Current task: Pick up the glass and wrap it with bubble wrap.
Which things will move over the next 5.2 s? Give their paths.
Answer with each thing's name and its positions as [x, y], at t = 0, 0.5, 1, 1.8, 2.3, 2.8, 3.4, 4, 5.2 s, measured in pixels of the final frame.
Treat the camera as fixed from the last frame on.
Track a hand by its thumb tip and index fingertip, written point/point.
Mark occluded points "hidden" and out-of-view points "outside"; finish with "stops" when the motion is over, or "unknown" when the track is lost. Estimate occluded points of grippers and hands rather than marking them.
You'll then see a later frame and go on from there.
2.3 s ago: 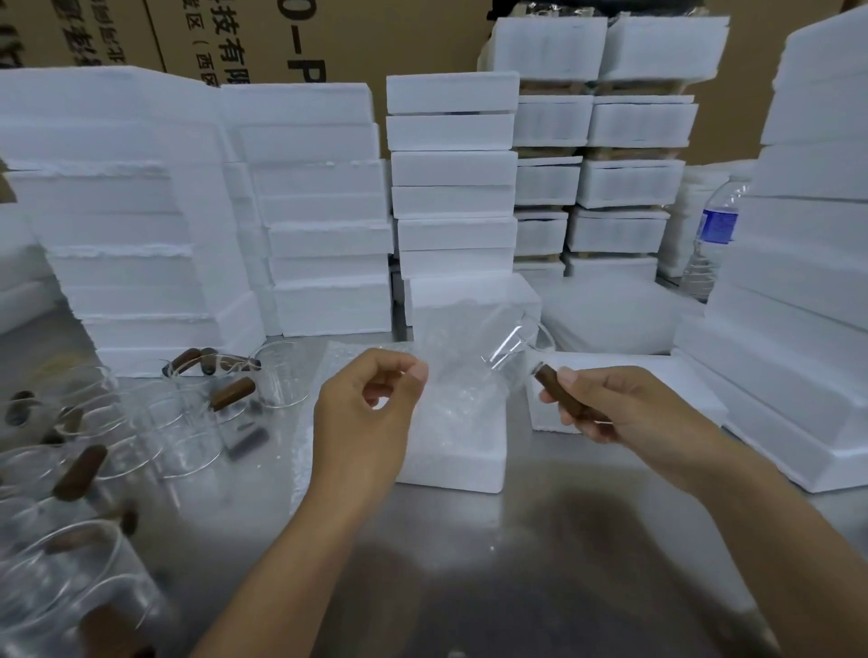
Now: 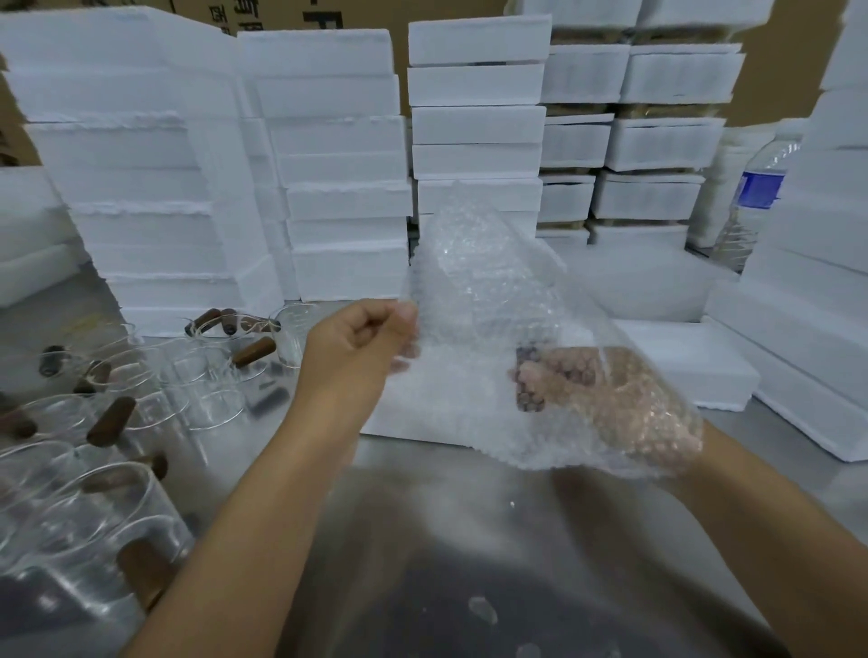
glass cup with wooden handle: hidden [470, 361] [447, 334] [480, 374] [458, 366] [480, 339] [480, 345] [505, 383] [515, 378]
bubble wrap bag: [522, 353] [517, 370] [522, 338] [542, 306] [501, 279] [515, 270] [521, 270] [518, 322] [528, 359]
left hand: [413, 302]/[416, 311] [462, 337]/[454, 321] [417, 299]/[439, 300] [461, 331]/[514, 314] [398, 309]/[467, 305] [476, 319]/[476, 302] [520, 363]/[484, 294] [540, 379]/[528, 339] [572, 413]/[536, 329]

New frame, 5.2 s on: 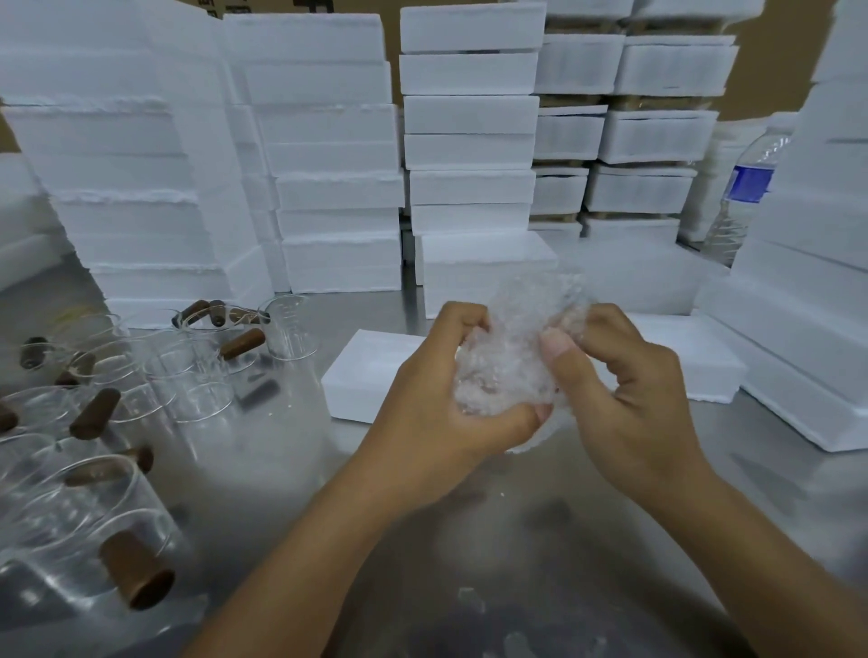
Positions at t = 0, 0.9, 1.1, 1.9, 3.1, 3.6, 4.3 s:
glass cup with wooden handle: [505, 369] [501, 376] [511, 389] [495, 373] [533, 343] [633, 286] [611, 335]
bubble wrap bag: [518, 350] [504, 363] [514, 385] [497, 365] [540, 341] [641, 286] [617, 335]
white foam box base: [692, 357] [692, 357] [692, 357] [692, 357] [692, 357] [692, 357] [674, 415]
left hand: [561, 404]/[526, 320] [562, 419]/[496, 290] [566, 428]/[543, 329] [552, 417]/[510, 302] [532, 355]/[480, 270] [637, 408]/[624, 328] [550, 425]/[608, 396]
right hand: [535, 330]/[515, 339] [562, 321]/[506, 351] [575, 346]/[491, 374] [521, 361]/[491, 412] [595, 295]/[574, 314] [731, 271]/[727, 275] [678, 283]/[671, 290]

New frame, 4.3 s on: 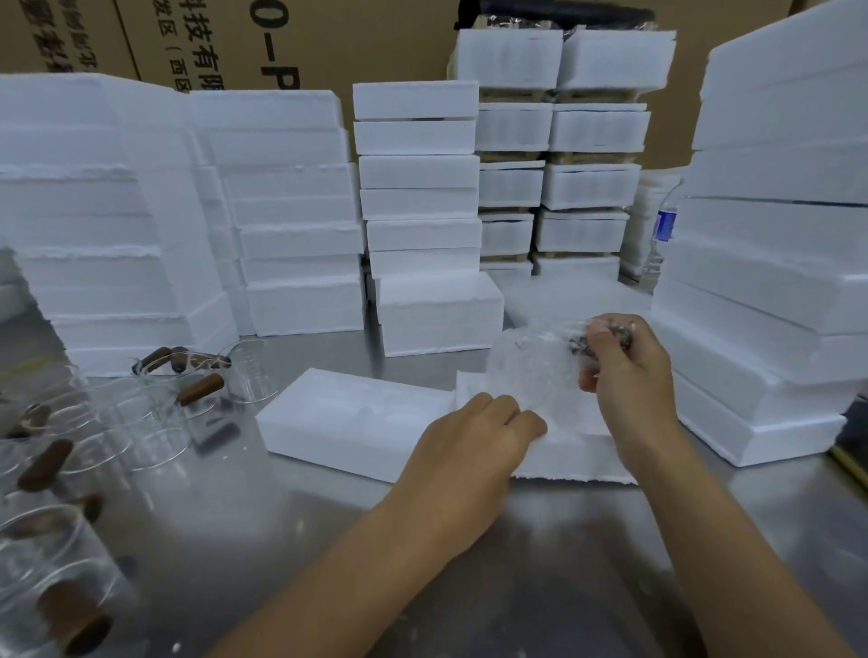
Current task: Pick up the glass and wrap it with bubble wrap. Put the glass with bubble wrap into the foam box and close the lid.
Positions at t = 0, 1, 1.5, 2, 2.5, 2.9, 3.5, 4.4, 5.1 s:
glass cup with wooden handle: [540, 369] [494, 419] [489, 413] [489, 413] [489, 413] [489, 413] hidden hidden hidden
bubble wrap bag: [545, 369] [499, 414] [495, 408] [495, 408] [495, 408] [495, 408] hidden hidden hidden
white foam box base: [563, 441] [521, 464] [521, 464] [526, 458] [518, 451] [468, 445] [452, 472] [452, 472] [409, 470]
white foam box lid: [355, 421] [355, 421] [355, 421] [341, 431] [319, 389] [289, 350] [390, 371] [429, 383] [432, 395]
left hand: [487, 455]/[537, 425] [487, 469]/[482, 398] [343, 362]/[320, 330] [310, 422]/[271, 393] [265, 364]/[216, 328] [263, 325]/[182, 305] [444, 398]/[476, 362] [340, 359]/[342, 338] [344, 366]/[350, 355]
right hand: [592, 321]/[583, 328] [524, 399]/[530, 389] [565, 359]/[562, 364] [569, 390]/[569, 376] [573, 396]/[562, 378] [525, 394]/[522, 374] [520, 334]/[501, 356] [501, 362]/[499, 383] [496, 377]/[502, 412]

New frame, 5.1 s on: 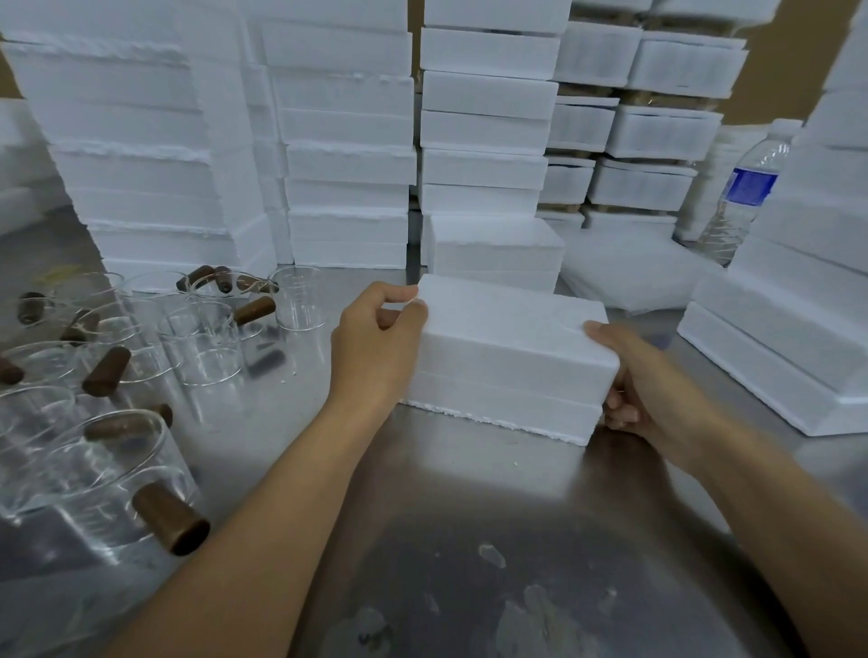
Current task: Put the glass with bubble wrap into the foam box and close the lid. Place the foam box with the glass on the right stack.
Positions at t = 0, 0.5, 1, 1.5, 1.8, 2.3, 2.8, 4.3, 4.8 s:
white foam box base: [499, 407] [504, 399] [507, 404] [496, 382] [501, 387] [507, 395] [509, 390] hidden [499, 230]
white foam box lid: [509, 336] [510, 332] [513, 332] [498, 317] [509, 314] [502, 321] [510, 315] hidden [500, 182]
left hand: [417, 298]/[427, 286] [418, 302]/[426, 292] [414, 302]/[432, 320] [414, 292]/[419, 294] [444, 313]/[446, 313] [430, 299]/[430, 314] [442, 297]/[429, 305] unknown
right hand: [581, 322]/[581, 360] [582, 322]/[581, 366] [583, 316]/[571, 364] [568, 341]/[538, 326] [574, 346]/[559, 316] [583, 324]/[557, 319] [585, 321]/[545, 328] unknown

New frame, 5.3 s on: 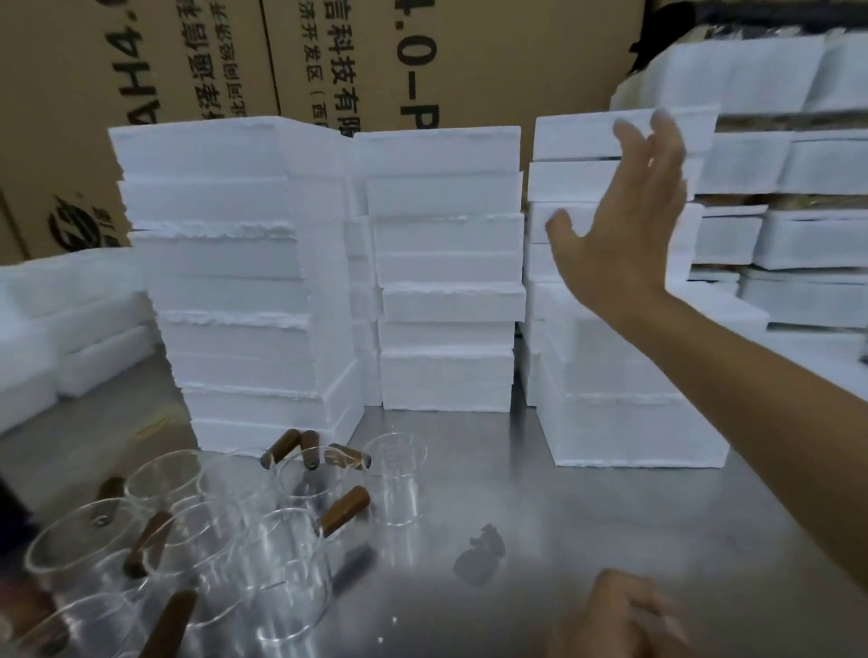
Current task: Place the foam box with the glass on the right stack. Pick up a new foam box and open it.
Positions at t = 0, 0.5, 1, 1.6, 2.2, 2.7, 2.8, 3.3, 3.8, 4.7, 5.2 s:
white foam box lid: [439, 152] [439, 152] hidden hidden hidden [751, 481] [740, 493] [764, 525] [856, 479] [611, 602] [611, 602]
white foam box base: [443, 194] [443, 194] hidden hidden hidden [765, 593] [749, 606] [791, 642] [865, 579] stops

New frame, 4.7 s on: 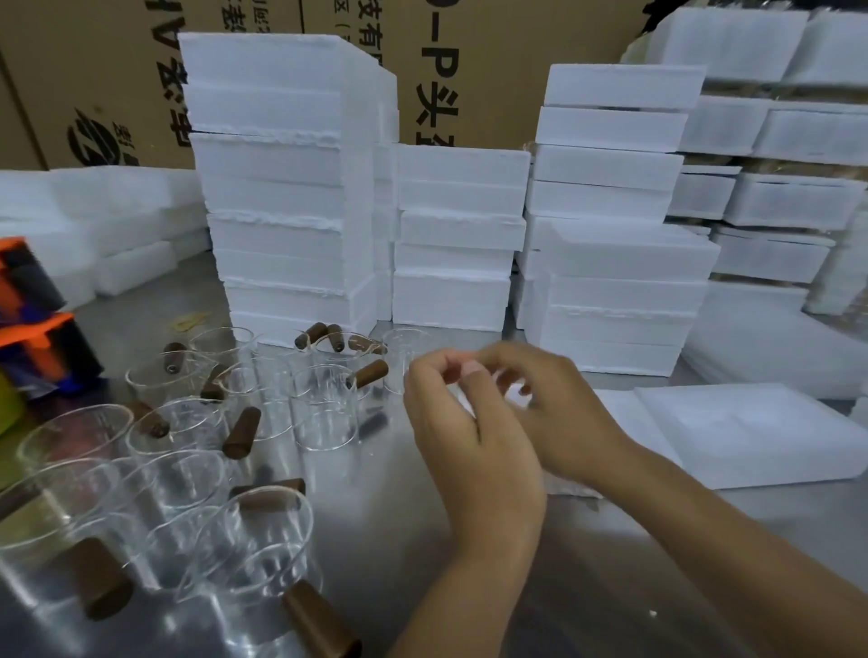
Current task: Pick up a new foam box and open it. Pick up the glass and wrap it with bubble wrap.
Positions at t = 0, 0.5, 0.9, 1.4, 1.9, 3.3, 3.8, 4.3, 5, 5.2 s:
glass cup with wooden handle: [404, 355] [405, 353] [454, 286] [592, 379] [554, 381] [570, 394] [565, 381] [514, 346] [509, 349] [541, 358]
bubble wrap bag: hidden hidden hidden hidden hidden [752, 343] [810, 272] [741, 455] [700, 453] [648, 472]
left hand: [468, 362]/[487, 356] [438, 368]/[454, 361] [444, 366]/[457, 365] [594, 385]/[598, 332] [618, 390]/[530, 325] [651, 441]/[571, 355] [609, 389]/[557, 332] [550, 341]/[519, 305] [558, 337]/[503, 310] [602, 370]/[534, 306]
right hand: [465, 387]/[456, 366] [418, 363]/[415, 352] [458, 276]/[462, 282] [580, 370]/[607, 348] [624, 392]/[639, 353] [775, 342]/[783, 351] outside/[859, 197] [582, 446]/[591, 466] [612, 461]/[616, 474] [677, 411]/[700, 337]

